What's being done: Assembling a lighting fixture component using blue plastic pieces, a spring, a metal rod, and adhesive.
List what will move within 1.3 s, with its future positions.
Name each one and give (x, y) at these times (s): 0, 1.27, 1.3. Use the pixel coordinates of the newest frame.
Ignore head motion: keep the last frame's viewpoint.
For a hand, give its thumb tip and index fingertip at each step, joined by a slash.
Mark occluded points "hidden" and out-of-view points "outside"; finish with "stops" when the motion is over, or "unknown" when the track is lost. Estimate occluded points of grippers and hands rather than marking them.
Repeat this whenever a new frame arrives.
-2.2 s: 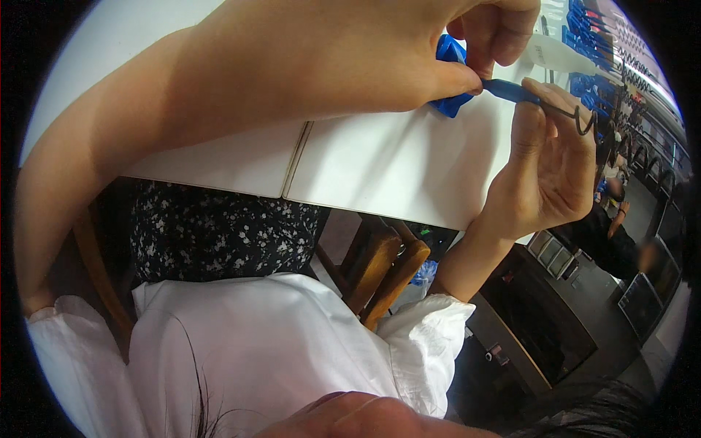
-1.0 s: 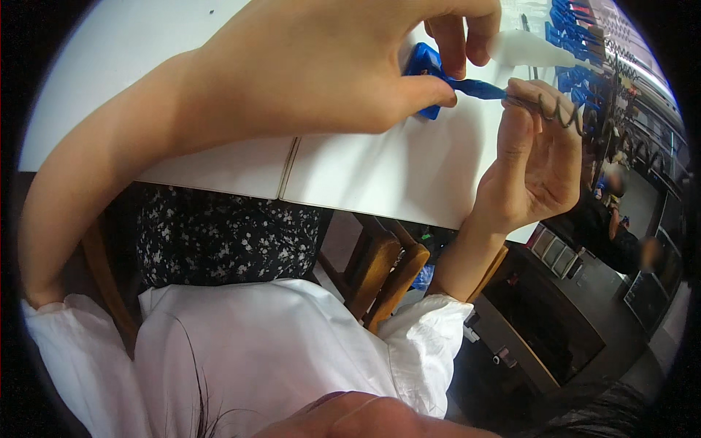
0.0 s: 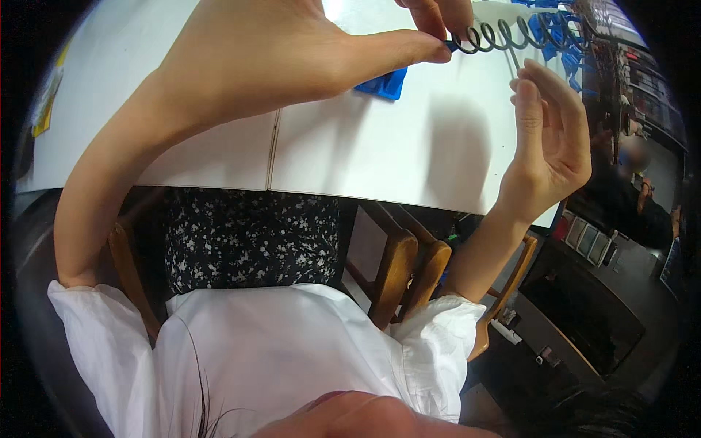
blue plastic base with black spring rod: (438, 49) (429, 35) (429, 30)
left hand: (424, 63)/(452, 41) (429, 39)/(441, 28) (430, 42)/(445, 29)
right hand: (521, 86)/(534, 70) (470, 32)/(498, 15) (469, 30)/(495, 13)

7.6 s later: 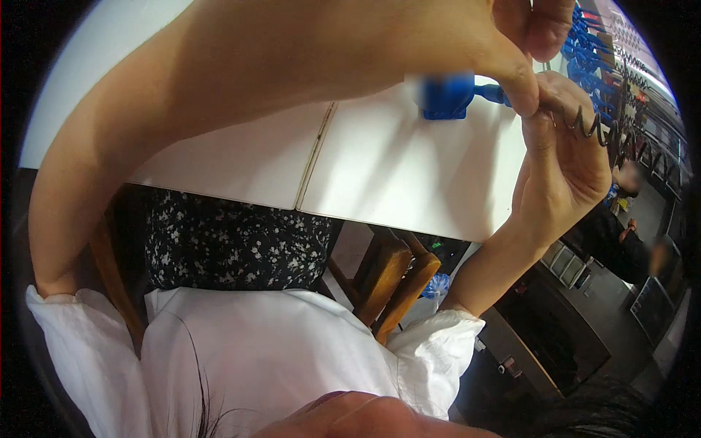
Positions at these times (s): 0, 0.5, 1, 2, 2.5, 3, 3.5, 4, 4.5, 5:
right hand: (525, 115)/(550, 96) (521, 109)/(539, 88) (527, 107)/(555, 91) (529, 100)/(555, 79) (527, 101)/(552, 77) (518, 103)/(551, 81) (526, 108)/(545, 82) (526, 104)/(531, 77) (507, 102)/(532, 73) (448, 112)/(508, 57)

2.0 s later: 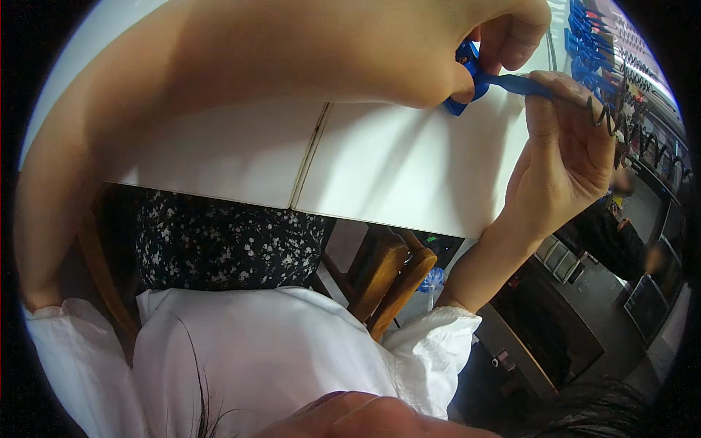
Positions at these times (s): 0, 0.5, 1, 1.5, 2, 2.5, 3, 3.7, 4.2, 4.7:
blue plastic base with black spring rod: (519, 85) (519, 86) (519, 85) (526, 89) (524, 90) (523, 89) (519, 89) (519, 107) (521, 100) (550, 123)
left hand: (471, 76)/(486, 48) (480, 80)/(497, 53) (490, 85)/(507, 58) (472, 82)/(495, 53) (474, 82)/(497, 55) (483, 88)/(514, 58) (491, 55)/outside (367, 309)/(347, 293) (373, 296)/(350, 271) (432, 77)/(460, 42)
right hand: (540, 100)/(568, 81) (538, 101)/(566, 78) (530, 103)/(567, 83) (539, 108)/(560, 84) (539, 104)/(547, 77) (519, 101)/(547, 73) (456, 108)/(522, 55) (432, 113)/(503, 56) (453, 122)/(527, 60) (543, 134)/(550, 80)

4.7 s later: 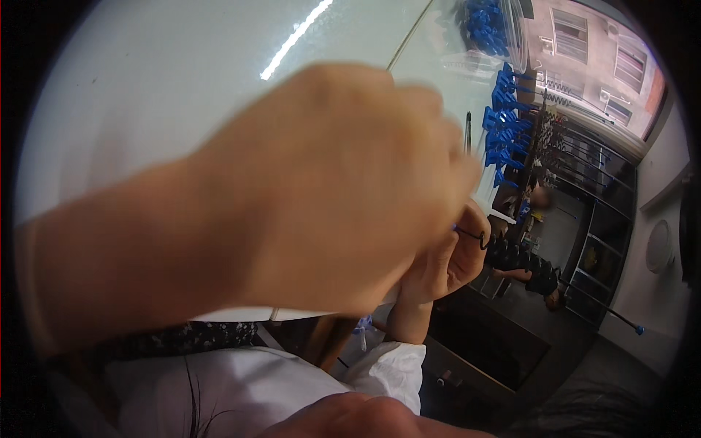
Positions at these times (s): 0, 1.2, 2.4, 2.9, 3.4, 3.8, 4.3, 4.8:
blue plastic base with black spring rod: (456, 228) (442, 220) (441, 217) (451, 198) (455, 191) (440, 206) (442, 214) (445, 214)
left hand: (379, 217)/(402, 199) (397, 208)/(411, 198) (405, 176)/(428, 154) (392, 187)/(414, 162) (387, 191)/(408, 164) (384, 195)/(402, 165) (393, 218)/(410, 180) (397, 198)/(405, 186)
right hand: (450, 235)/(461, 194) (444, 226)/(448, 208) (368, 225)/(453, 173) (376, 225)/(458, 167) (381, 226)/(459, 159) (368, 228)/(449, 164) (370, 229)/(453, 173) (438, 229)/(465, 198)

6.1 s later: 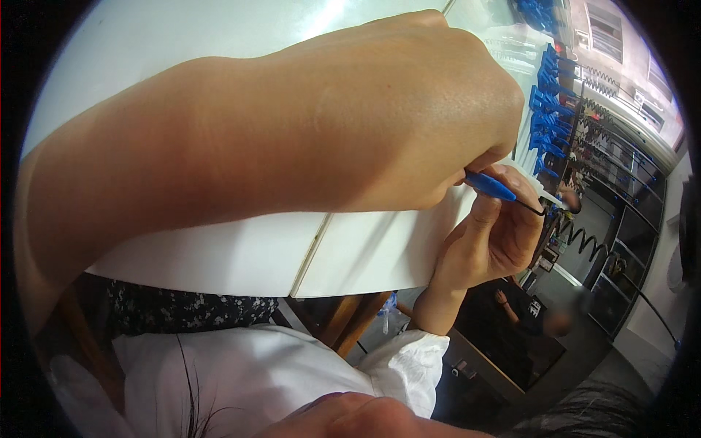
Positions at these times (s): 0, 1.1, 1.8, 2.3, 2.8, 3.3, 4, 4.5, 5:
blue plastic base with black spring rod: (491, 186) (489, 189) (491, 185) (503, 166) (512, 158) (511, 157) (483, 178) (489, 176) (500, 168)
left hand: (438, 156)/(445, 155) (458, 169)/(468, 153) (455, 199)/(478, 140) (465, 188)/(465, 107) (485, 199)/(462, 117) (484, 199)/(463, 118) (444, 178)/(463, 120) (458, 171)/(452, 153) (464, 168)/(452, 158)
right hand: (487, 193)/(505, 176) (483, 194)/(503, 177) (440, 195)/(508, 150) (420, 193)/(507, 144) (439, 197)/(506, 137) (440, 197)/(505, 137) (427, 194)/(499, 134) (482, 191)/(510, 151) (412, 196)/(504, 141)

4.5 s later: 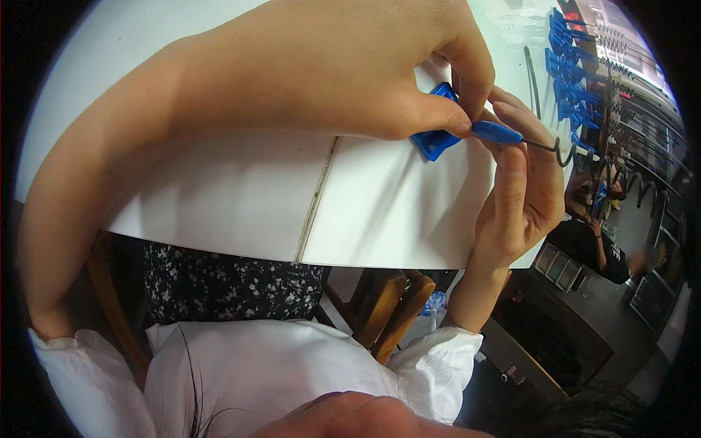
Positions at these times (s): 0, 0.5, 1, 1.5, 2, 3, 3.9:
blue plastic base with black spring rod: (496, 132) (506, 121) (473, 127) (624, 188) (584, 148) hidden hidden
left hand: (457, 128)/(453, 114) (462, 122)/(452, 118) (443, 66)/(469, 45) unknown
right hand: (495, 153)/(516, 105) (424, 168)/(506, 95) (418, 157)/(475, 91) (591, 189)/(631, 171) (551, 135)/(574, 128) unknown

